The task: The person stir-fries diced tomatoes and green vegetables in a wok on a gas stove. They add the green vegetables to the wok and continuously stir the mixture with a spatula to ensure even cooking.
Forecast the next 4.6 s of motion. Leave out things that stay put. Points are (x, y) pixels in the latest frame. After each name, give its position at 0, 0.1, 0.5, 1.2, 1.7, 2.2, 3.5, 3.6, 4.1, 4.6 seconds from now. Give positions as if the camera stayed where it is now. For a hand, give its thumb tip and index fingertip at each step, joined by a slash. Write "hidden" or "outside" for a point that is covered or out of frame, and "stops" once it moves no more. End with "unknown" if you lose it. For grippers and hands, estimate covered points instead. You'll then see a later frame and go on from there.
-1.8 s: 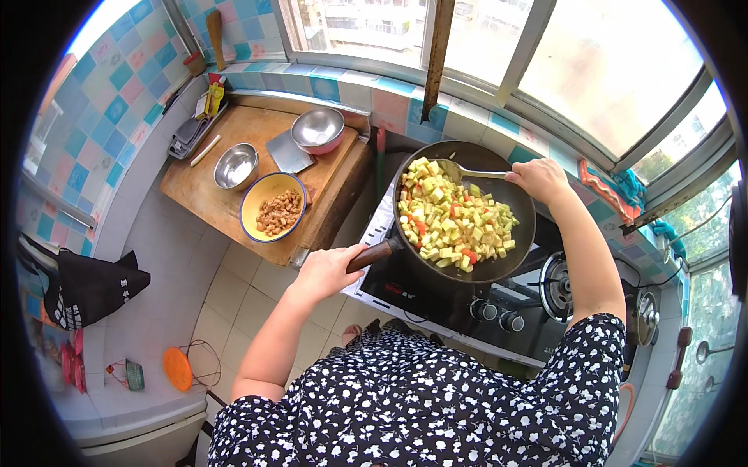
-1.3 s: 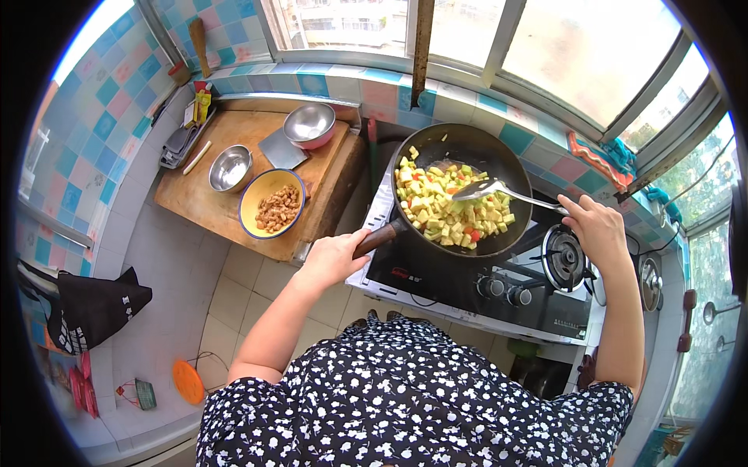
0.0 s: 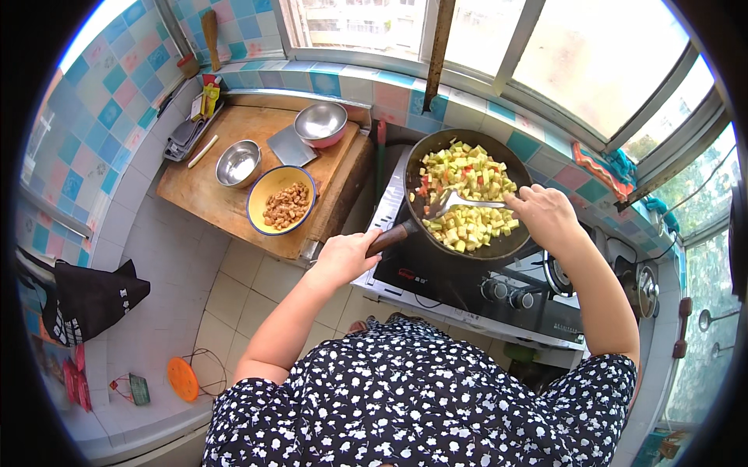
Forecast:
metal spatula: (467, 203) (481, 214) (512, 231) (516, 182) (520, 153) (491, 189) (491, 198) (492, 204) (497, 213) (497, 213)
right hand: (518, 214)/(511, 200) (538, 230)/(533, 214) (545, 254)/(549, 251) (538, 201)/(550, 208) (551, 162)/(565, 165) (538, 210)/(546, 201) (528, 246)/(530, 220) (525, 259)/(532, 232) (494, 293)/(505, 278) (520, 283)/(532, 274)

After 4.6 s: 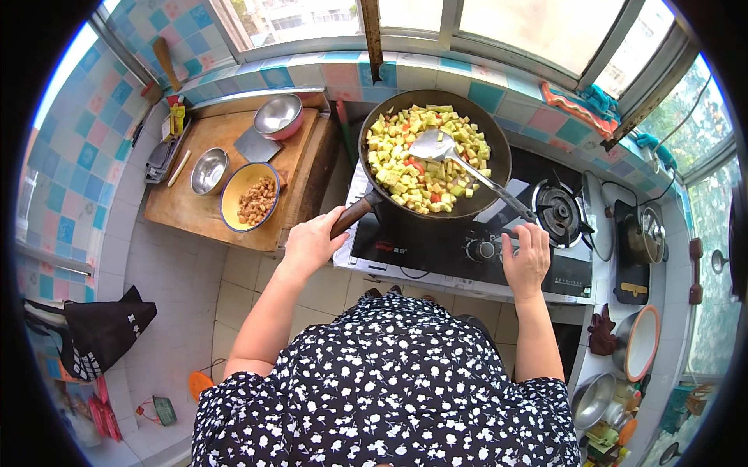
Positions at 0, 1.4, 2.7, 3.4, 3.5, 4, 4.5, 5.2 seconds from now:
metal spatula: (467, 167) (442, 134) (494, 163) (476, 139) (480, 131) (442, 123) (491, 164) (489, 160)
right hand: (505, 238)/(517, 227) (496, 147)/(497, 136) (554, 170)/(557, 175) (519, 145)/(533, 139) (529, 128)/(541, 123) (486, 125)/(501, 116) (554, 189)/(558, 172) (535, 174)/(538, 169)

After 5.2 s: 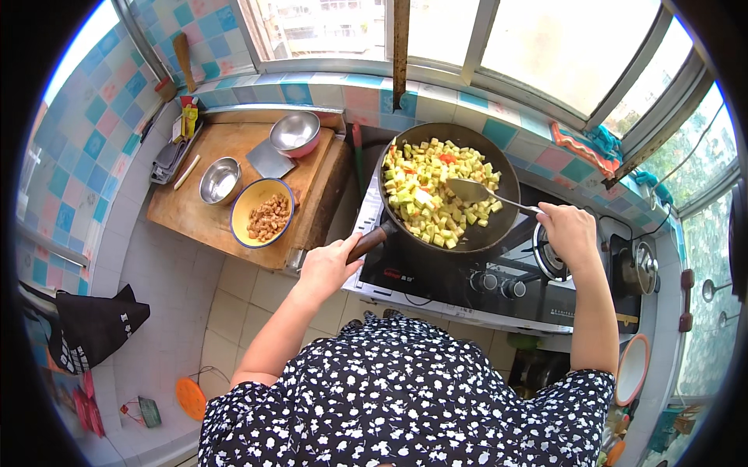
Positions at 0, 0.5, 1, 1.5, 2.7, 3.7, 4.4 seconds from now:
metal spatula: (497, 197) (481, 163) (481, 198) (492, 237) (452, 146) (494, 205) (504, 195)
right hand: (540, 214)/(544, 209) (513, 173)/(522, 179) (531, 228)/(535, 214) (543, 256)/(541, 242) (499, 155)/(496, 144) (557, 236)/(551, 214) (551, 212)/(556, 217)

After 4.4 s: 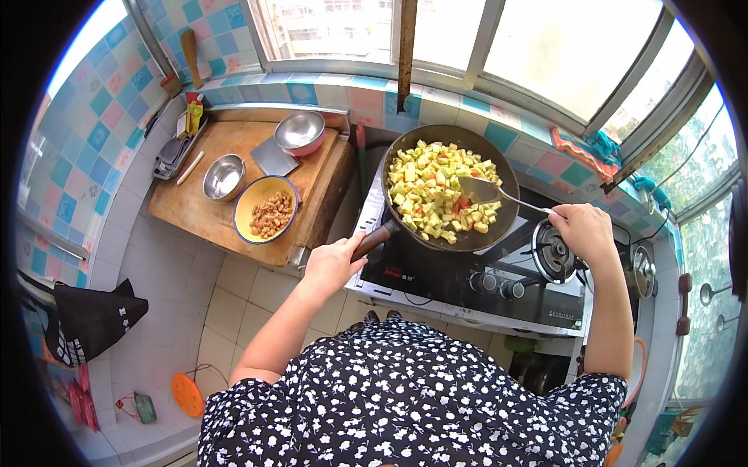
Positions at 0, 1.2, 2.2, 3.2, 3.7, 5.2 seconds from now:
metal spatula: (506, 196) (457, 154) (485, 220) (516, 219) (493, 214) (460, 182)
right hand: (552, 214)/(557, 219) (496, 162)/(511, 159) (526, 244)/(527, 229) (566, 245)/(562, 230) (535, 234)/(535, 227) (512, 196)/(510, 183)

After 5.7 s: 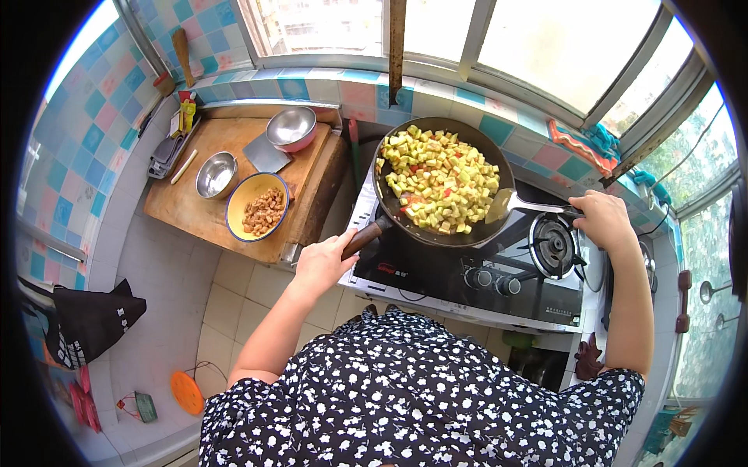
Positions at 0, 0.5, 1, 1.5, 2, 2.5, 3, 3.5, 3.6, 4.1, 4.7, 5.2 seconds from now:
metal spatula: (522, 205) (501, 195) (411, 164) (468, 158) (521, 209) (519, 181) (485, 166) (477, 136) (459, 143) (486, 189) (485, 209) (517, 163)
right hand: (573, 223)/(570, 202) (553, 207)/(557, 198) (466, 175)/(459, 160) (505, 177)/(512, 180) (568, 232)/(571, 219) (559, 202)/(572, 206) (517, 180)/(531, 183) (511, 141)/(526, 142) (496, 145)/(511, 144) (534, 214)/(540, 202) (521, 234)/(522, 219) (551, 178)/(561, 186)

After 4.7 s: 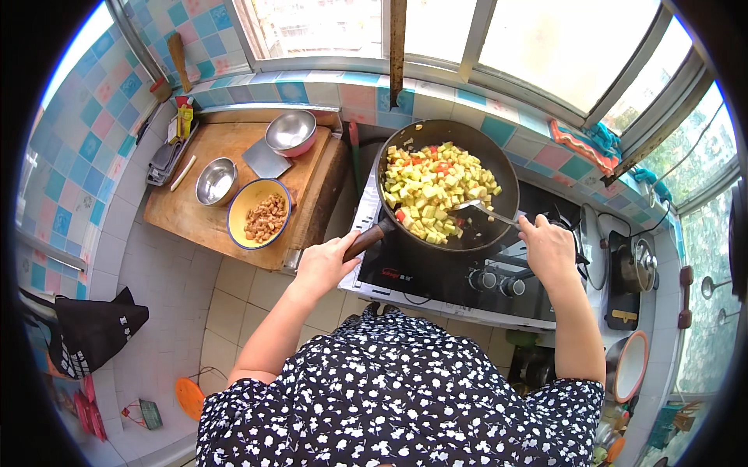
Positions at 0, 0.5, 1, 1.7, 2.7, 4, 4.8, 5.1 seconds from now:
metal spatula: (486, 211) (517, 164) (481, 172) (465, 171) (505, 206) (499, 232) (491, 163) (478, 175)
right hand: (523, 236)/(523, 221) (552, 179)/(561, 186) (530, 187)/(538, 178) (511, 189)/(517, 177) (566, 240)/(560, 217) (548, 247)/(547, 237) (523, 170)/(537, 176) (520, 195)/(525, 185)

